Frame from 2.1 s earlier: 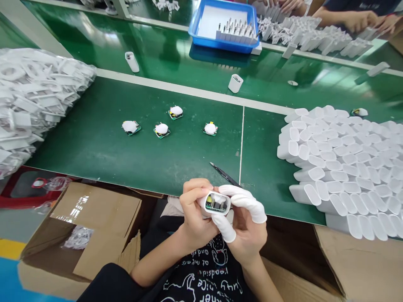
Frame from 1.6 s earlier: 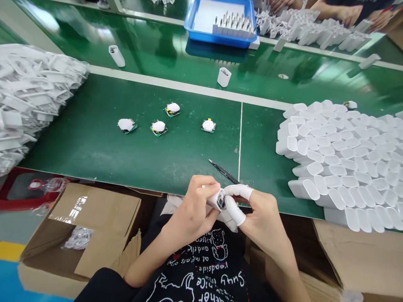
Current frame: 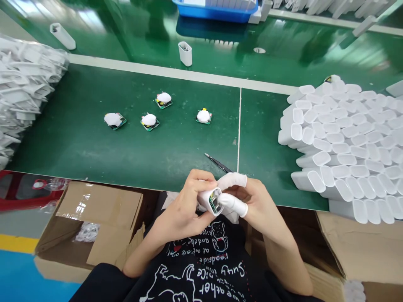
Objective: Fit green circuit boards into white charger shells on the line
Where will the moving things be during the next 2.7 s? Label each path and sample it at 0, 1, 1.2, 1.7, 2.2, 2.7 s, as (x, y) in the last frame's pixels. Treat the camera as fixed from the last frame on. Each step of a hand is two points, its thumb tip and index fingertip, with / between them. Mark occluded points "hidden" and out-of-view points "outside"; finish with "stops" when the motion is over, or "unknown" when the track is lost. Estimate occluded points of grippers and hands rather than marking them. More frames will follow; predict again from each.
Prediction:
white charger shell: (210, 200) (208, 208) (204, 208) (204, 197) (202, 195) (200, 202)
left hand: (217, 205)/(221, 186) (227, 238)/(225, 186) (223, 236)/(217, 186) (211, 202)/(212, 184) (212, 199)/(210, 182) (216, 213)/(212, 188)
right hand: (218, 197)/(220, 197) (220, 216)/(226, 231) (217, 218)/(224, 225) (220, 206)/(209, 202) (217, 190)/(207, 193) (215, 187)/(223, 205)

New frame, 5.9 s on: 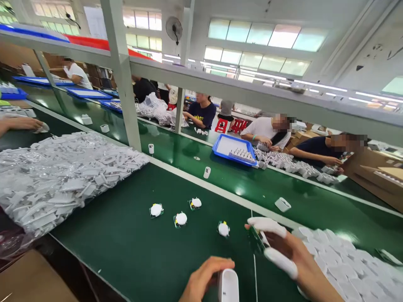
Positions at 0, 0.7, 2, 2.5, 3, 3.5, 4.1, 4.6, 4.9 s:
white charger shell: hidden hidden (272, 241) (302, 230) (297, 234) (301, 235) (294, 230) (292, 233) (286, 232)
green circuit board: (258, 239) (324, 294) (289, 249) (272, 228) (261, 232) (262, 231) (260, 229) (264, 233) (261, 232)
right hand: (259, 240)/(249, 223) outside (291, 273)/(309, 245) (276, 237)/(271, 203) (271, 240)/(279, 222) (274, 240)/(271, 218) (267, 236)/(272, 222) (270, 238)/(271, 222) (271, 237)/(270, 224)

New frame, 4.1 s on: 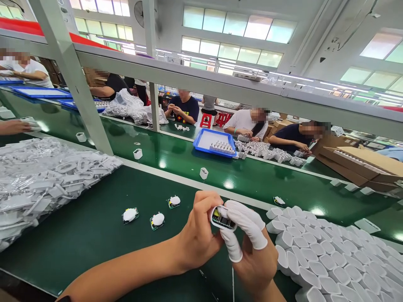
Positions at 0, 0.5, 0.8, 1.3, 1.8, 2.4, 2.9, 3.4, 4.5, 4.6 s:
white charger shell: (222, 218) (225, 220) (222, 220) (223, 214) (215, 219) (200, 179) (171, 165) stops
green circuit board: (223, 219) (226, 222) (223, 222) (223, 216) (222, 213) (213, 176) hidden hidden hidden hidden
green circuit board: (279, 200) (279, 200) (279, 200) (279, 200) (279, 200) (279, 200) (279, 200) (279, 200) (215, 209) (212, 209)
left hand: (223, 220)/(224, 204) (223, 220)/(230, 206) (219, 219)/(231, 207) (221, 218)/(227, 203) (216, 218)/(228, 203) (195, 207)/(197, 203) (171, 193)/(176, 209) (212, 232)/(210, 206) (209, 189)/(203, 183) (210, 188)/(204, 183)
right hand: (226, 225)/(227, 211) (228, 226)/(225, 212) (230, 225)/(223, 213) (227, 221)/(226, 209) (225, 221)/(226, 213) (208, 173)/(211, 170) (232, 191)/(235, 186) unknown

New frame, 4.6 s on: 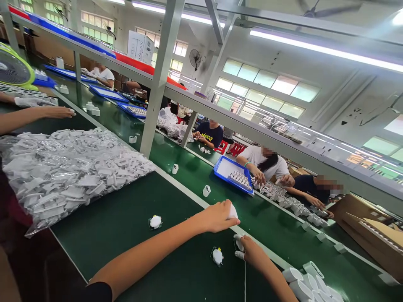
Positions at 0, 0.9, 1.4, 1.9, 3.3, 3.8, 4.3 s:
white charger shell: (232, 213) (256, 262) (269, 259) (276, 264) (270, 254) (260, 249) (263, 253)
green circuit board: (238, 244) outside (300, 260) (294, 288) (277, 254) (264, 250) (265, 253)
left hand: (238, 221)/(230, 213) (270, 281)/(263, 248) (279, 286)/(281, 250) (277, 282)/(294, 251) (271, 265)/(286, 243) (257, 253)/(263, 231) (252, 256)/(268, 233)
right hand: (233, 247)/(235, 243) outside/(321, 287) (321, 279)/(315, 251) outside/(301, 283) (270, 266)/(270, 230) (255, 258)/(270, 239) (260, 259)/(266, 241)

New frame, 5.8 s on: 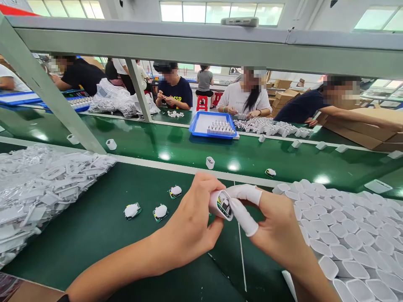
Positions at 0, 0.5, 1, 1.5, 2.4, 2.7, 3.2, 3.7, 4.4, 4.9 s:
white charger shell: (221, 205) (225, 214) (210, 204) (214, 208) (181, 177) (198, 162) (166, 157) stops
green circuit board: (224, 206) (228, 216) (211, 203) (217, 208) hidden hidden hidden hidden hidden hidden
white charger shell: hidden hidden hidden hidden hidden hidden hidden (224, 197) (192, 169) (209, 194)
green circuit board: (270, 172) (270, 172) (270, 172) (270, 172) (270, 172) (270, 172) (270, 172) (270, 172) (264, 194) (258, 214)
left hand: (212, 207)/(227, 194) (213, 218)/(233, 193) (214, 206)/(220, 189) (211, 207)/(222, 187) (204, 180)/(208, 171) (190, 179)/(193, 171) (184, 172)/(183, 175) (218, 209)/(219, 196) (186, 179)/(192, 163) (214, 205)/(219, 180)
right hand: (233, 199)/(224, 200) (235, 200)/(226, 204) (240, 193)/(232, 189) (219, 217)/(216, 202) (203, 168)/(208, 167) (204, 159)/(208, 155) unknown

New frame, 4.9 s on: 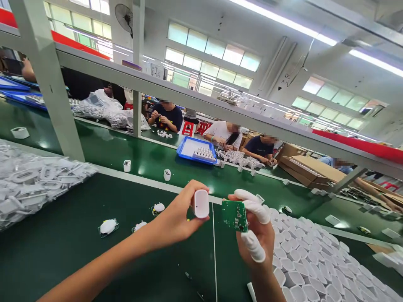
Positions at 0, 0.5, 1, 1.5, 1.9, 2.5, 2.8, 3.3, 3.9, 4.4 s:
white charger shell: (201, 204) (215, 227) (217, 231) (216, 231) (216, 225) (207, 220) (210, 222) (210, 224) (210, 216) (213, 213)
green circuit board: (234, 216) (234, 253) (216, 250) (213, 247) (213, 229) (204, 221) (208, 223) (207, 226) (208, 218) (216, 214)
left hand: (204, 213)/(210, 194) (215, 239)/(230, 201) (215, 242)/(231, 201) (212, 240)/(231, 200) (213, 224)/(229, 200) (214, 220)/(215, 201) (205, 224)/(214, 202) (210, 221)/(215, 204) (204, 219)/(211, 203) (209, 219)/(215, 205)
right hand: (242, 227)/(241, 203) (252, 276)/(245, 245) (222, 265)/(230, 241) (220, 259)/(228, 237) (220, 245)/(217, 194) (203, 238)/(220, 206) (211, 227)/(214, 212) (212, 230)/(207, 217) (209, 222)/(209, 212) (212, 217)/(213, 208)

